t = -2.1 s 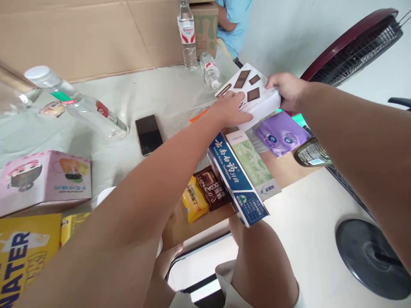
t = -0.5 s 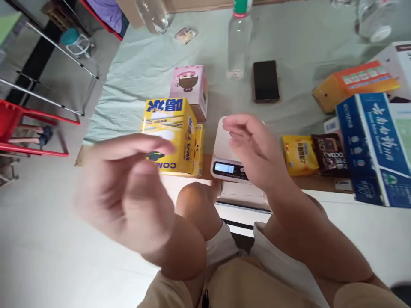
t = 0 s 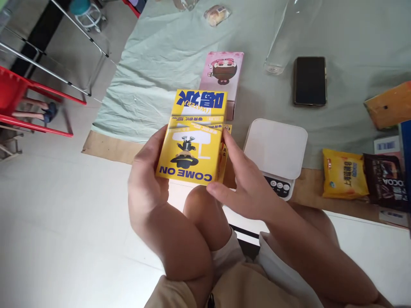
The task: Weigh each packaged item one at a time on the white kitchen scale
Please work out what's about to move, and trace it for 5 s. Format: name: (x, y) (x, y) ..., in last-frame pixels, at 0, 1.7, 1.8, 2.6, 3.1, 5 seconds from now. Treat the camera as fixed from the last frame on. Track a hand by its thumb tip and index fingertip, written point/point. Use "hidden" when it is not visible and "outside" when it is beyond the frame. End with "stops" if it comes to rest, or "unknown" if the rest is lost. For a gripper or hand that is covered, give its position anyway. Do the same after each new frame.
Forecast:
yellow COME ON WATER box: (192, 137) (321, 124) (321, 124) (310, 122) (308, 116) outside
left hand: (159, 137)/(179, 126) (294, 131)/(279, 114) (300, 135)/(290, 115) (344, 175)/(315, 124) outside/(375, 106) unknown
right hand: (199, 187)/(215, 127) (389, 161)/(355, 110) (394, 167)/(365, 114) unknown

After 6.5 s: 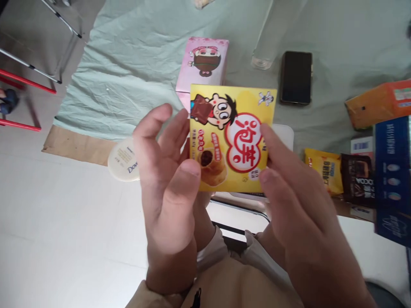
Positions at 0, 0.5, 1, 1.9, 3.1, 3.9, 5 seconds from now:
yellow cream puff snack box: (231, 139) (278, 142) (278, 142) (278, 142) (262, 132) (339, 104) outside
left hand: (206, 144)/(185, 118) (230, 133)/(219, 114) (246, 143)/(231, 115) (239, 131)/(234, 114) (260, 139)/(258, 120) (390, 96)/(362, 90) outside
right hand: (258, 175)/(254, 122) (361, 144)/(335, 117) (336, 138)/(316, 119) (331, 136)/(307, 127) (295, 151)/(300, 133) outside outside

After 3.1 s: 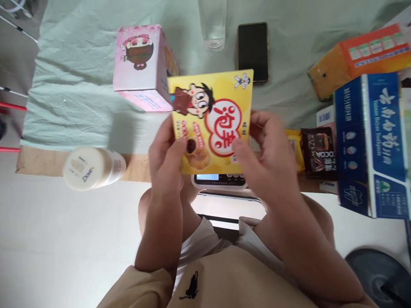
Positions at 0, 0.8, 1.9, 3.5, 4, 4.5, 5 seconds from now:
yellow cream puff snack box: (211, 122) (282, 77) (407, 52) stops
pink cartoon girl box: (144, 68) (144, 68) (144, 68) (158, 84) (105, 23) (243, 115) (239, 115)
left hand: (187, 133)/(188, 112) (295, 64)/(272, 62) outside (144, 89)/(139, 89) unknown

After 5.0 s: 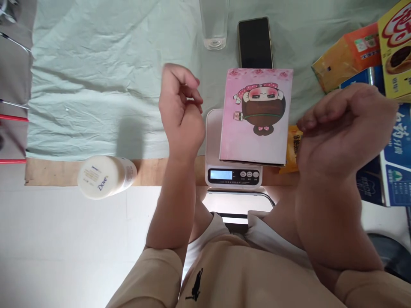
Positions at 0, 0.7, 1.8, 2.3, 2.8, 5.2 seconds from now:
pink cartoon girl box: (256, 116) (256, 116) outside outside stops
cream Dove bottle: (106, 176) (106, 176) (106, 176) (106, 176) (106, 176) (243, 151)
left hand: (205, 80)/(195, 95) (221, 103)/(221, 135) unknown
right hand: (342, 99)/(328, 124) (312, 110)/(299, 106) unknown

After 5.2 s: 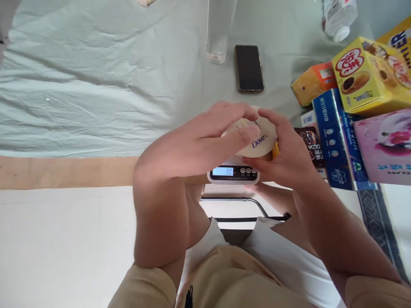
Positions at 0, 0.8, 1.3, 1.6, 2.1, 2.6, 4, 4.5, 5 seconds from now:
cream Dove bottle: (253, 139) (256, 129) (257, 120) (258, 125) (256, 130) (256, 131) (315, 103) (310, 104) (310, 104)
clear bottle with green neck label: (220, 29) (220, 29) (220, 29) (220, 29) (220, 29) (220, 29) (220, 29) (218, 20) (216, 9)
left hand: (259, 131)/(256, 142) (271, 77)/(262, 66) (274, 143)/(267, 86) (275, 155)/(273, 92) (268, 158)/(265, 98) (256, 154)/(266, 105) (310, 121)/(310, 93) unknown
right hand: (238, 162)/(253, 113) (293, 133)/(292, 95) unknown

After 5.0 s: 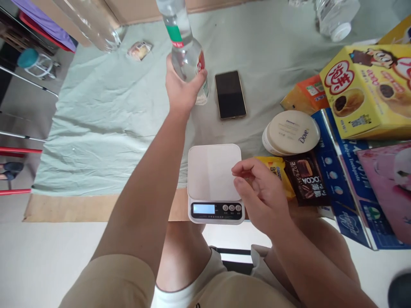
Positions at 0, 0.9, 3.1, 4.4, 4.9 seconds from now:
clear bottle with green neck label: (186, 56) (195, 75) (239, 157) (99, 157) (148, 149)
left hand: (206, 68)/(184, 51) (207, 94)/(184, 56) (175, 173)/(177, 196) (152, 190)/(119, 156) (167, 173)/(147, 148)
right hand: (233, 178)/(229, 176) (232, 157)/(236, 138) (245, 197)/(252, 158) (235, 191)/(232, 164) (226, 190)/(226, 166)

